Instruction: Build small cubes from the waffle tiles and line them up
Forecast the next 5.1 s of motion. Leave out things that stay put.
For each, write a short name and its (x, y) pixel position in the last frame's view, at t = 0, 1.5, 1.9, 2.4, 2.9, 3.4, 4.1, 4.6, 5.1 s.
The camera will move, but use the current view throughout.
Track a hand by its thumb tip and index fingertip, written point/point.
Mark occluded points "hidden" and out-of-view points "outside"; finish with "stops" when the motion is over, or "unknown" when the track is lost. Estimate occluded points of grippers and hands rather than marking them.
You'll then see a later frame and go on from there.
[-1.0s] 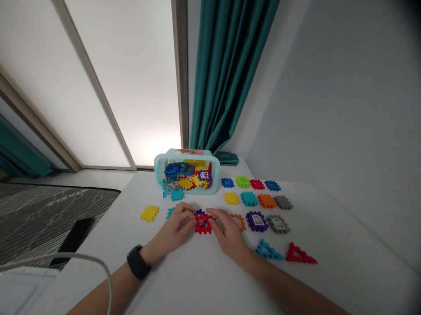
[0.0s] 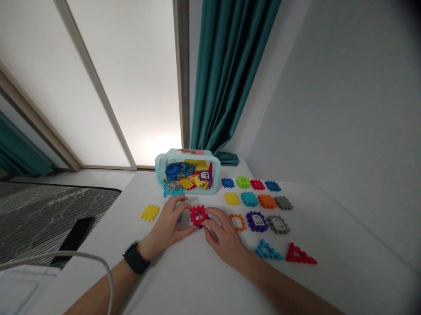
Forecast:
red square window tile: (199, 215) (201, 215) (214, 205) (244, 193) (261, 183) stops
left hand: (195, 226)/(192, 210) (197, 225)/(195, 207) (209, 215)/(209, 199) (237, 206)/(240, 191) (238, 207)/(242, 202) stops
right hand: (209, 228)/(201, 225) (210, 222)/(201, 211) (221, 214)/(214, 200) (251, 201)/(246, 190) (267, 190)/(262, 183) (264, 188)/(259, 181) (264, 189)/(259, 184) (263, 190)/(259, 185) (266, 184)/(260, 180)

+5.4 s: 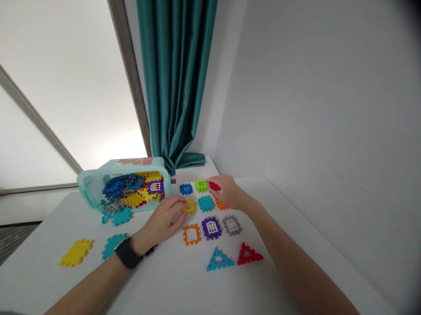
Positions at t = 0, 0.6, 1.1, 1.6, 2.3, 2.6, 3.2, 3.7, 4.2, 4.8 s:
purple tile with white window: (149, 248) (149, 248) (142, 246) (139, 246) (135, 243) (137, 247) (137, 255) (142, 248) (138, 244) (136, 245)
left hand: (185, 213)/(190, 211) (139, 239)/(145, 236) (130, 258)/(147, 239) (133, 257)/(139, 242) (129, 254)/(124, 247) (134, 256)/(136, 235) (136, 263)/(143, 239) (137, 265)/(137, 241) (132, 256)/(132, 236) (129, 256)/(128, 236)
right hand: (210, 191)/(204, 184) (163, 240)/(157, 233) (151, 263)/(142, 252) (143, 289)/(140, 248) (151, 250)/(150, 235) (144, 252)/(148, 232) (138, 256)/(142, 253) (146, 247)/(155, 243) (149, 253)/(144, 242) (150, 253)/(132, 249)

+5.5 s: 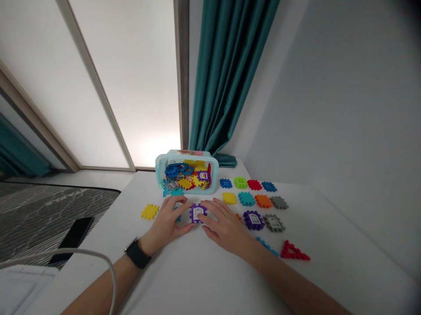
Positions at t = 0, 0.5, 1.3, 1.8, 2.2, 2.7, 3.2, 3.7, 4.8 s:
purple tile with white window: (199, 213) (202, 212) (251, 210) (257, 216) (256, 218) stops
left hand: (191, 222)/(192, 207) (196, 222)/(197, 205) (245, 221)/(245, 203) (246, 225)/(249, 215) (247, 227)/(250, 215) (246, 226)/(250, 210) (245, 225)/(250, 208) (245, 226)/(249, 208) (227, 215)/(229, 204)
right hand: (206, 224)/(197, 218) (210, 221)/(202, 218) (259, 219)/(252, 212) (265, 224)/(259, 218) (265, 226)/(259, 221) (266, 227)/(259, 222) (263, 227)/(257, 222) (263, 227)/(257, 223) (256, 221)/(246, 215)

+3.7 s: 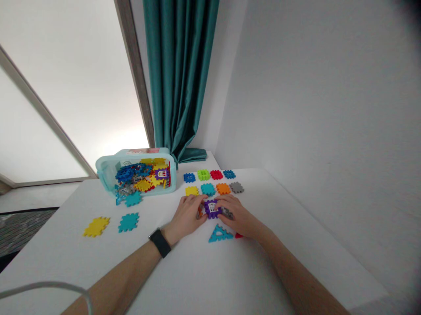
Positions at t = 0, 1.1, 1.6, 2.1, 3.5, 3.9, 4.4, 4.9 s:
gray tile with white window: (126, 189) (126, 189) (126, 189) (126, 189) (148, 215) (149, 217) (149, 222) (149, 221)
left hand: (205, 216)/(208, 199) (184, 211)/(186, 199) (128, 215)/(134, 211) (95, 218)/(103, 216) (131, 222)/(135, 217) (132, 225)/(136, 225) (128, 233)/(136, 227) (137, 238)/(136, 214)
right hand: (220, 215)/(214, 211) (210, 211)/(202, 207) (164, 219)/(154, 215) (134, 215)/(127, 209) (140, 227)/(137, 221) (146, 225)/(147, 227) (147, 230)/(147, 227) (150, 232)/(145, 231)

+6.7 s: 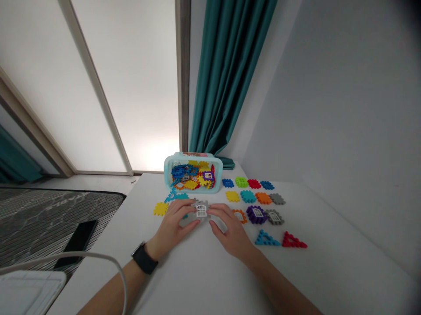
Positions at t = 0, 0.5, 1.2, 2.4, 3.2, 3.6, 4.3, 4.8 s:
gray tile with white window: (201, 211) (205, 219) (201, 221) (203, 215) (206, 217) (204, 219) (204, 214) (217, 217)
left hand: (197, 221)/(198, 213) (199, 217)/(199, 219) (199, 214)/(195, 219) (198, 225)/(199, 208) (199, 225)/(200, 208) (201, 231)/(200, 212) (202, 224)/(199, 209) (215, 228)/(213, 212)
right hand: (211, 222)/(205, 214) (213, 218)/(209, 218) (206, 217)/(206, 219) (214, 212)/(209, 206) (207, 216)/(210, 219) (205, 218)/(207, 219) (210, 226)/(205, 215) (224, 227)/(218, 217)

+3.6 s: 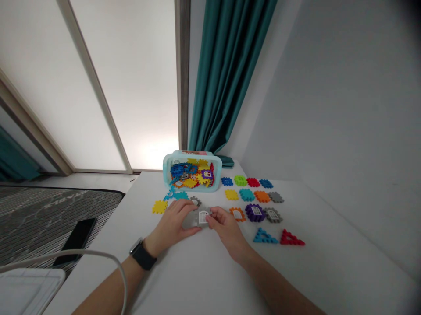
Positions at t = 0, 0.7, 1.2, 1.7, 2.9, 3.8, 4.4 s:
gray tile with white window: (203, 217) (203, 212) (216, 215) (254, 214) (273, 214) stops
left hand: (200, 229)/(199, 210) (201, 222)/(198, 207) (214, 226)/(212, 210) (245, 225)/(243, 206) (245, 216)/(247, 205) stops
right hand: (204, 215)/(206, 217) (209, 224)/(204, 213) (223, 225)/(217, 215) (263, 225)/(258, 213) (281, 222)/(274, 211) stops

